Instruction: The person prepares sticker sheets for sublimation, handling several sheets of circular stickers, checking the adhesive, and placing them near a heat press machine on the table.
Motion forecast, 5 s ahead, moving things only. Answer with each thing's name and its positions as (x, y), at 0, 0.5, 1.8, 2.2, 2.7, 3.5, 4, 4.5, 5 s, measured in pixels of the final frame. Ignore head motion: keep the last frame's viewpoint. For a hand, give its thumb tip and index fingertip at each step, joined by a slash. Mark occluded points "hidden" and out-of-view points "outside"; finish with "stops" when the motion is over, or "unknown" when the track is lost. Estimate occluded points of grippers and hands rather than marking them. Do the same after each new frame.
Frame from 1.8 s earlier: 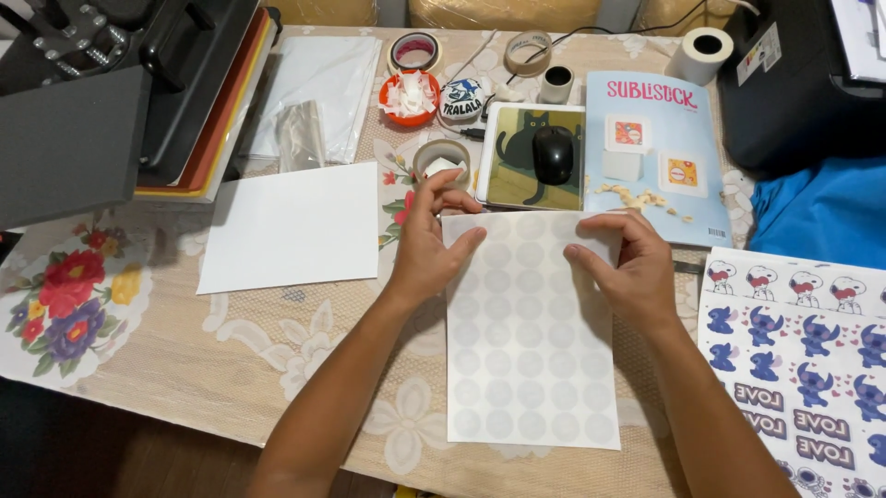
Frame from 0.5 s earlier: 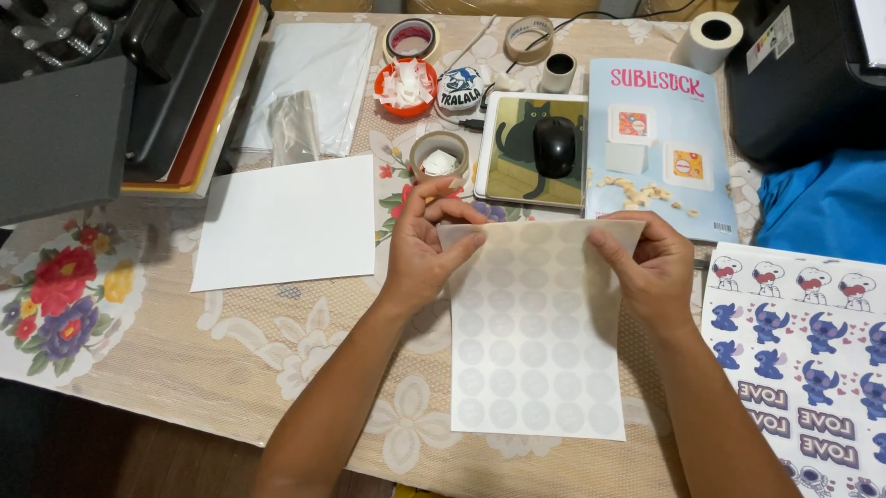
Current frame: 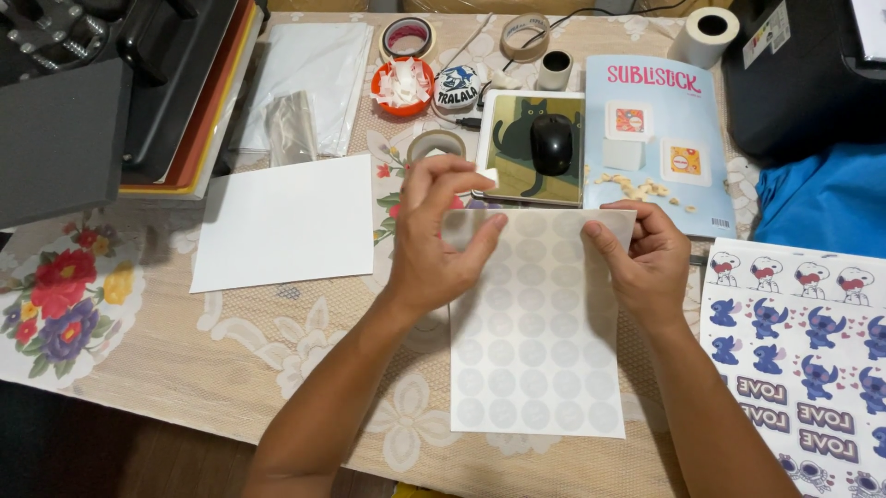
white sheet of circular stickers: (534, 322) (539, 324) (539, 326) (538, 326) (538, 327) (538, 328) (538, 329) (538, 328) (514, 302)
small piece of white tape: (489, 177) (587, 221) (590, 215) (588, 204) (587, 200) hidden hidden hidden hidden
left hand: (503, 218)/(491, 188) (579, 235)/(594, 215) (586, 218)/(594, 210) (590, 219)/(591, 197) (591, 215)/(580, 203) (585, 223)/(585, 225) (589, 217)/(592, 219) (584, 218)/(578, 210) (457, 248)/(460, 234)
right hand: (594, 226)/(610, 210) (595, 223)/(606, 208) (602, 221)/(601, 209) (603, 224)/(602, 211) (602, 225)/(604, 214) (600, 224)/(606, 221) (605, 218)/(607, 212) (604, 225)/(626, 205) (600, 208)/(623, 189)

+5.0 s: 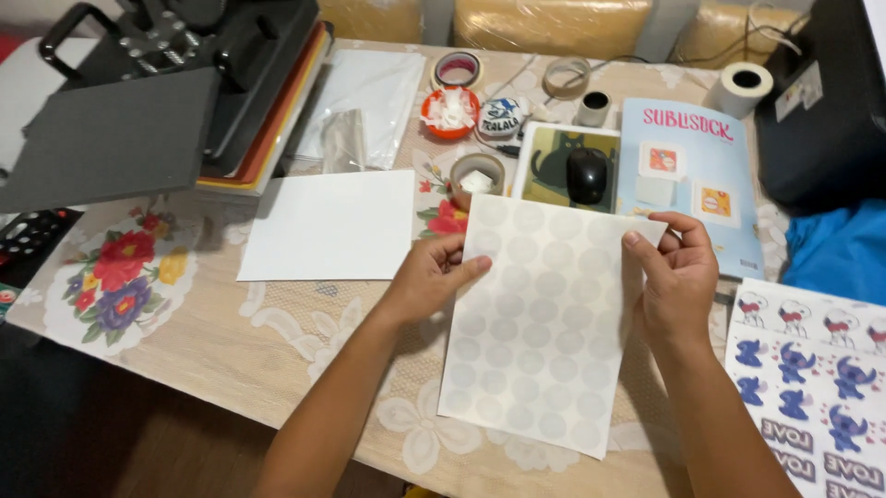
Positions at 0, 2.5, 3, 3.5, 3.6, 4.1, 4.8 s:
white sheet of circular stickers: (540, 318) hidden hidden hidden hidden (298, 248) (298, 248)
dark gray foam pad: (108, 142) (108, 142) (108, 142) (108, 142) (124, 145) (47, 257) outside
right hand: (630, 238)/(653, 222) outside outside (208, 217)/(160, 157) (215, 193)/(170, 163) (163, 277)/(133, 269) (277, 326)/(253, 317)

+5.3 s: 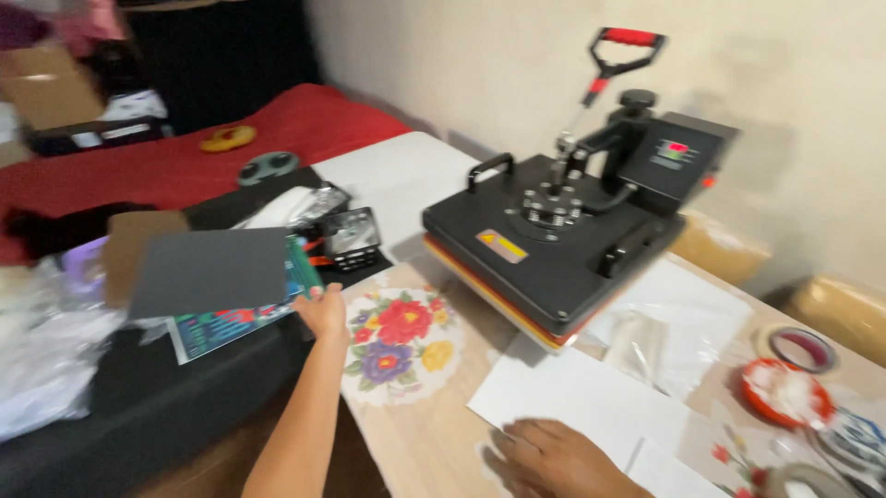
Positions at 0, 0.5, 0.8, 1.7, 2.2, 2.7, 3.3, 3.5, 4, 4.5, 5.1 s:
white sheet of circular stickers: (678, 477) (678, 477) (678, 477) (678, 477) (678, 477) (678, 477) (678, 477) (678, 477) (678, 477) outside outside
dark gray foam pad: (210, 273) (264, 276) stops
black heat press swing-away top plate: (547, 232) (546, 230) (550, 230) (649, 254) (664, 254) (658, 252) (556, 229) (546, 226) stops
left hand: (336, 283)/(310, 292) (477, 304)/(452, 297) (486, 345)/(469, 337) (492, 344)/(480, 338) (497, 345)/(484, 339) (503, 344)/(487, 339) (507, 343)/(487, 335) (508, 344)/(487, 334) (532, 357)/(518, 345) (643, 482)/(608, 446) (673, 490)/(627, 456)
right hand: (512, 468)/(498, 443) (548, 281)/(594, 255) (610, 266)/(619, 263) (781, 248)/(757, 239) (793, 246)/(777, 229) (786, 246)/(762, 244) (640, 260)/(637, 241) (617, 259)/(616, 238) (701, 406)/(715, 350) outside outside

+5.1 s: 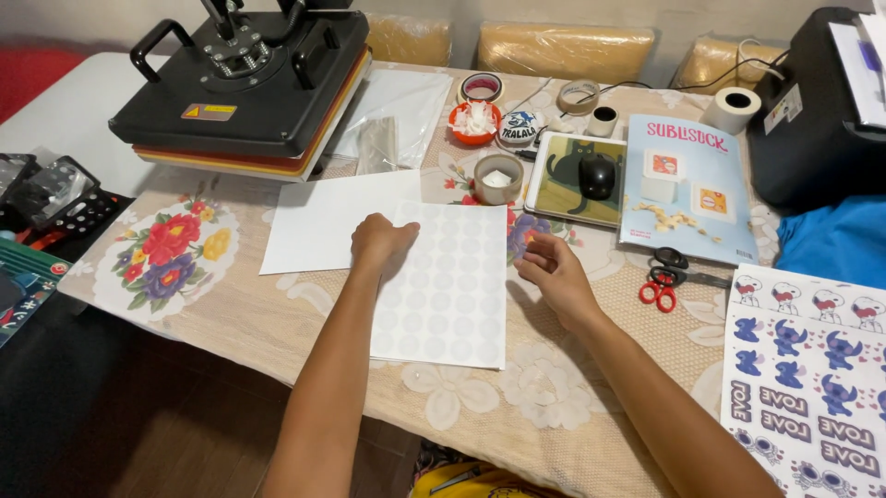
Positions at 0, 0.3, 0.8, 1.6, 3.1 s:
white sheet of circular stickers: (442, 282) (446, 283) (452, 284) (450, 279) (552, 341)
left hand: (412, 229)/(387, 231) (428, 233)/(397, 231) (482, 234)/(463, 205) (469, 215)/(472, 199) (486, 248)/(482, 242)
right hand: (515, 263)/(537, 237) (521, 296)/(540, 268) (528, 319)/(544, 286) (545, 306)/(561, 276) (598, 305)/(615, 275)

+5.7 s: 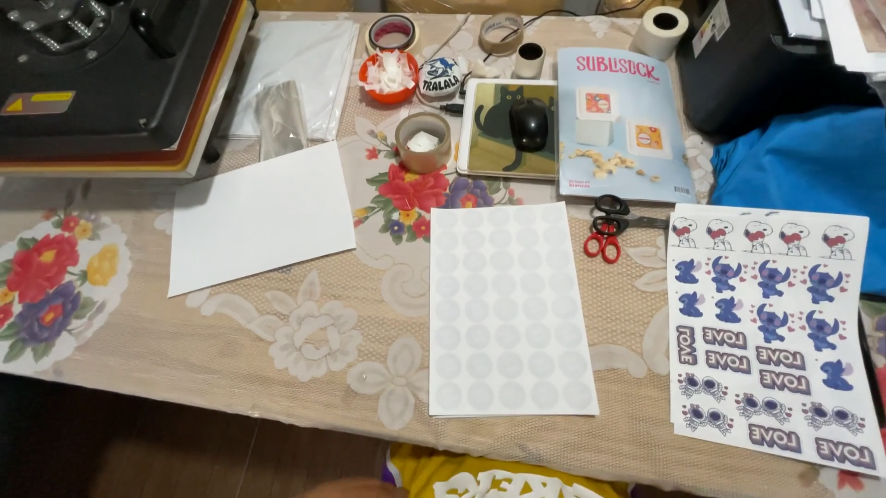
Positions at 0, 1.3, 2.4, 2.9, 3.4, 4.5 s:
white sheet of circular stickers: (508, 304) (506, 303) (494, 290) (497, 296) (498, 274) (487, 278)
left hand: outside (457, 216)/(433, 212) (448, 218)/(444, 194) (446, 220)/(442, 194) (452, 223)/(451, 185) (444, 216)/(429, 197)

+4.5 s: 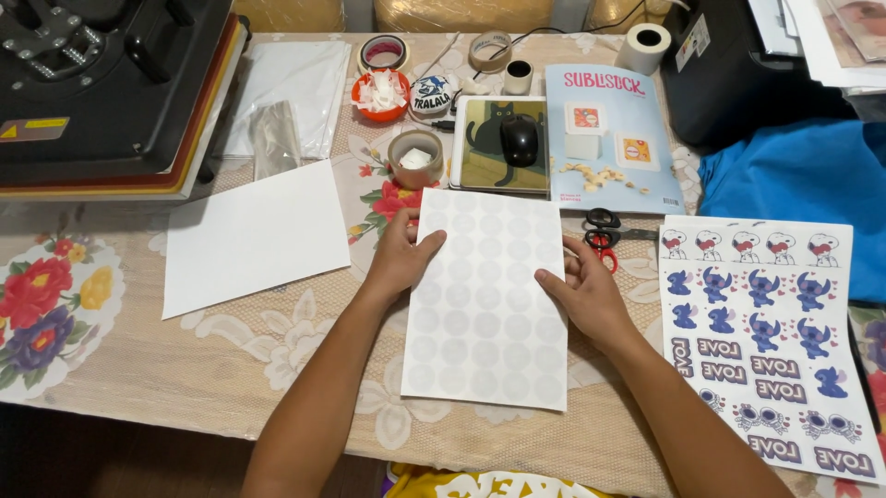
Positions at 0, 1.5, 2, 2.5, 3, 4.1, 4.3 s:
white sheet of circular stickers: (487, 295) (481, 321) (486, 323) stops
left hand: (443, 233)/(428, 215) (429, 231)/(421, 208) (429, 244)/(425, 218) (433, 248)/(424, 222) (425, 226)/(413, 207) (421, 161)/(423, 155) (418, 162)/(413, 154)
right hand: (537, 273)/(555, 238) (539, 300)/(542, 258) (542, 293)/(561, 248) (539, 293)/(552, 248) (536, 293)/(546, 252) (536, 292)/(542, 265) (535, 293)/(541, 265)

